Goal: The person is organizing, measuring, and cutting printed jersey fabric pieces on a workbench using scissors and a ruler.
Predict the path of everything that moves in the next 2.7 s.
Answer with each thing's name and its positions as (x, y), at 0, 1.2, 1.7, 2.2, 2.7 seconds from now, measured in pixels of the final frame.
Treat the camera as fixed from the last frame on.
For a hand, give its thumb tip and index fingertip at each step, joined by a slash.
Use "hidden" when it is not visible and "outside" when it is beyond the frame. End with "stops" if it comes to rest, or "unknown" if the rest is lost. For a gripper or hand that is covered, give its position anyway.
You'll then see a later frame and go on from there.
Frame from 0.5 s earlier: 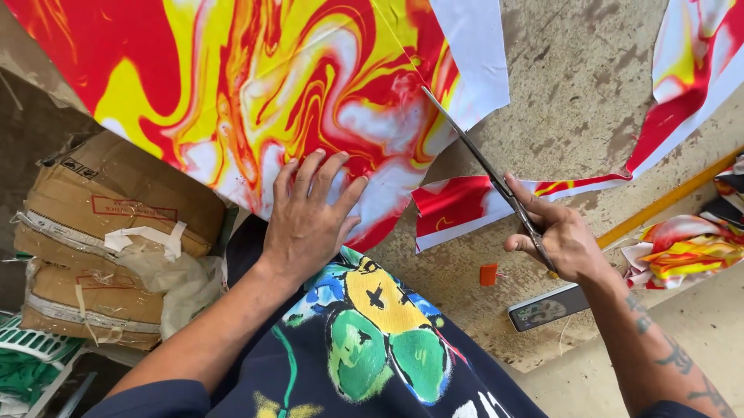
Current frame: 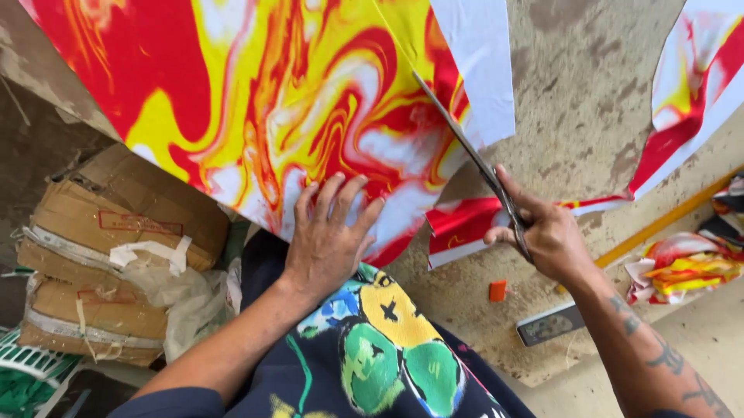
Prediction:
large metal scissors: (486, 172) (410, 37) outside outside outside
left hand: (370, 231)/(380, 196) (357, 236)/(367, 205) outside unknown
right hand: (486, 235)/(499, 172) (400, 133)/(432, 55) (339, 54)/outside outside outside

